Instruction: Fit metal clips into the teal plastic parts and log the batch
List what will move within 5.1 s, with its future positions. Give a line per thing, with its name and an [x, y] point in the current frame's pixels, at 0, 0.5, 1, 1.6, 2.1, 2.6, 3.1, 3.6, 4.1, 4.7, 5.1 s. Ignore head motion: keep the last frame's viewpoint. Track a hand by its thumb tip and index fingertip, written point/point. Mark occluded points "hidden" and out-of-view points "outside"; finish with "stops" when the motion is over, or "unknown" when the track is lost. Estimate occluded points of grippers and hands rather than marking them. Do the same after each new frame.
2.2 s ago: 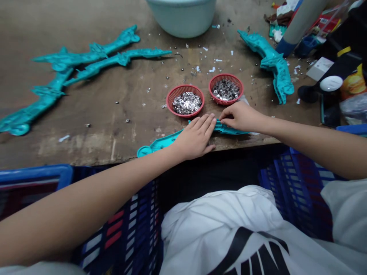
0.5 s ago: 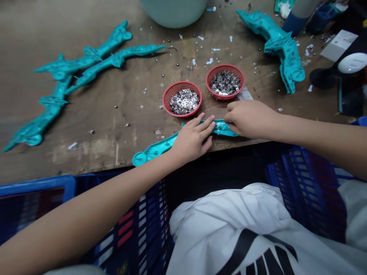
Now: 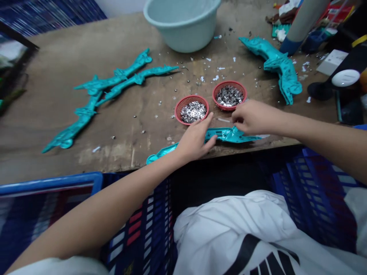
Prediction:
thin metal tweezers: [225, 120] [225, 120] [225, 120] [225, 120] [225, 120] [225, 120] [235, 116] [244, 112] [240, 111] [236, 109] [232, 108]
left hand: [213, 134]/[214, 115] [186, 121]/[189, 122] [189, 112]/[187, 112] [207, 116]/[200, 117] [213, 143]/[215, 127] [213, 140]/[219, 132] [216, 138]/[217, 127] [213, 136]/[215, 127] [213, 137]/[216, 129] [213, 137]/[219, 132] [213, 137]/[218, 128]
right hand: [235, 123]/[234, 126] [239, 118]/[238, 117] [233, 113]/[228, 116] [221, 119]/[210, 112] [222, 124]/[216, 126] [220, 130]/[218, 135] [231, 112]/[227, 114] [252, 115]/[250, 114] [229, 130]/[228, 130] [229, 131]/[228, 132] [232, 113]/[229, 115]

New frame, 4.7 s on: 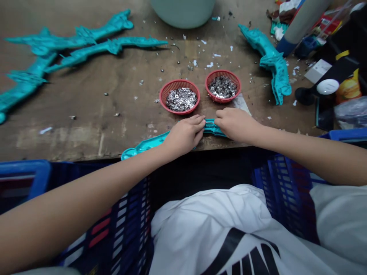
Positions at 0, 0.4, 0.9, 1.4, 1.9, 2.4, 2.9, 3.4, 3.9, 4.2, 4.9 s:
teal plastic bow-shaped part: [187, 131] [185, 132] [186, 130] [187, 131] [187, 131] [187, 132] [188, 131] [185, 135] [194, 140] [195, 143] [252, 71]
thin metal tweezers: [229, 104] [226, 102] [213, 107] [213, 108] [211, 109] [226, 116] [229, 115] [232, 115] [235, 114] stops
left hand: [202, 130]/[209, 126] [202, 130]/[208, 122] [201, 131]/[206, 123] [202, 131]/[207, 126] [202, 131]/[206, 126] [202, 132]/[205, 127] [203, 132]/[205, 129] [170, 148]/[168, 132] [178, 146]/[187, 132] [176, 147]/[181, 140] [175, 132]/[181, 126]
right hand: [219, 125]/[218, 127] [224, 107]/[221, 109] [211, 111]/[209, 113] [212, 112]/[211, 115] [211, 116]/[211, 119] [230, 112]/[229, 112] [218, 135]/[213, 131] [216, 134]/[209, 127] [208, 146]/[185, 146] [203, 146]/[188, 149] [249, 85]/[239, 72]

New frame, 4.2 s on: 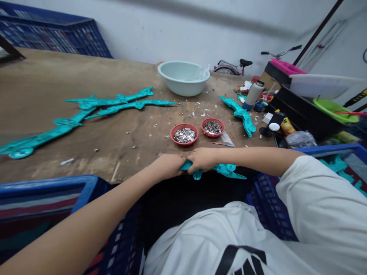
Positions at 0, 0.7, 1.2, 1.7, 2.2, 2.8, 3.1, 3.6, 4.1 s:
teal plastic bow-shaped part: [195, 167] [230, 119] [219, 113] [213, 118] [214, 114] stops
teal plastic bow-shaped part: [138, 105] [138, 105] [138, 105] [138, 105] [134, 106] [178, 115] [213, 141] [205, 169] [195, 161]
red basket of shiny metal clips: [184, 134] [184, 134] [179, 133] [178, 141] [180, 138] stops
red basket of darker metal clips: [213, 128] [213, 128] [213, 128] [206, 138] stops
left hand: [179, 172]/[183, 167] [185, 155]/[188, 152] [193, 151]/[199, 137] [198, 149]/[200, 150] [157, 107]/[159, 100] [177, 133]/[178, 142] [216, 188]/[218, 182] [178, 174]/[190, 160] [178, 168]/[178, 163]
right hand: [201, 170]/[189, 174] [229, 126]/[222, 119] [217, 121]/[209, 113] [214, 121]/[206, 116] [238, 158]/[229, 155] [239, 144]/[232, 135] [221, 152]/[212, 135] [213, 160]/[212, 163] [226, 145]/[226, 146]

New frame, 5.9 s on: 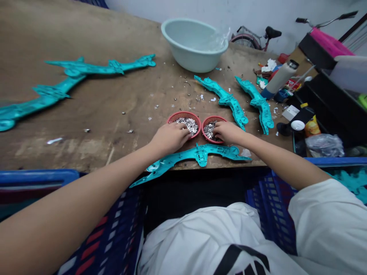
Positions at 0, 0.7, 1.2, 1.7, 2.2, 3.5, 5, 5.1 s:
left hand: [188, 135]/[187, 137] [202, 167]/[205, 156] [201, 166]/[206, 155] [201, 166]/[207, 156] [202, 166]/[207, 156] [184, 130]/[188, 129] [181, 127]/[181, 129] [182, 131]/[183, 131]
right hand: [217, 135]/[214, 137] [216, 138]/[217, 138] [219, 149]/[212, 151] [219, 148]/[215, 152] [217, 147]/[213, 151] [213, 145]/[212, 145] [215, 142]/[213, 143] [216, 141]/[213, 142]

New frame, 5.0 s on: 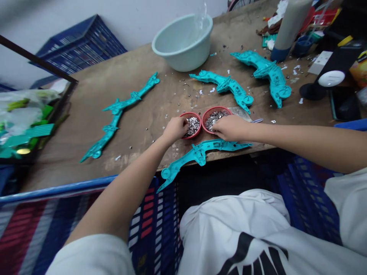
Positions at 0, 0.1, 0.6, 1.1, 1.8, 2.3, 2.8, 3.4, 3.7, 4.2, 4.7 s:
thin metal tweezers: [256, 121] [256, 121] [256, 121] [256, 121] [256, 121] [256, 121] [256, 121] [256, 121] [252, 120] [245, 119] [238, 112]
left hand: [186, 126]/[188, 128] [189, 129]/[191, 129] [184, 127]/[187, 125] [181, 125]/[183, 124] [206, 139]/[208, 134] [210, 152]/[213, 152] [210, 152]/[215, 153] [211, 153]/[215, 154] [210, 152]/[215, 153] [211, 150]/[213, 146] [210, 150]/[212, 146]
right hand: [217, 133]/[217, 133] [219, 131]/[217, 133] [215, 135]/[214, 135] [210, 138]/[205, 139] [210, 135]/[208, 137] [216, 143]/[214, 147] [218, 143]/[216, 148] [218, 145]/[219, 149] [221, 138]/[219, 140] [255, 125]/[251, 120] [244, 121]/[242, 120]

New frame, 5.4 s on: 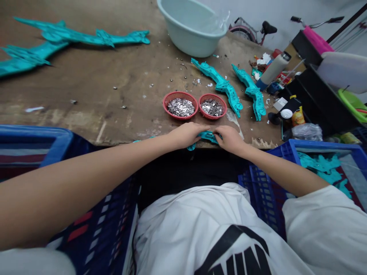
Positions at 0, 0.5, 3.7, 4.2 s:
left hand: [199, 138]/[210, 129] [199, 137]/[207, 136] unknown
right hand: [214, 135]/[211, 136] [215, 134]/[208, 135] [218, 126]/[217, 127] [218, 128]/[216, 129]

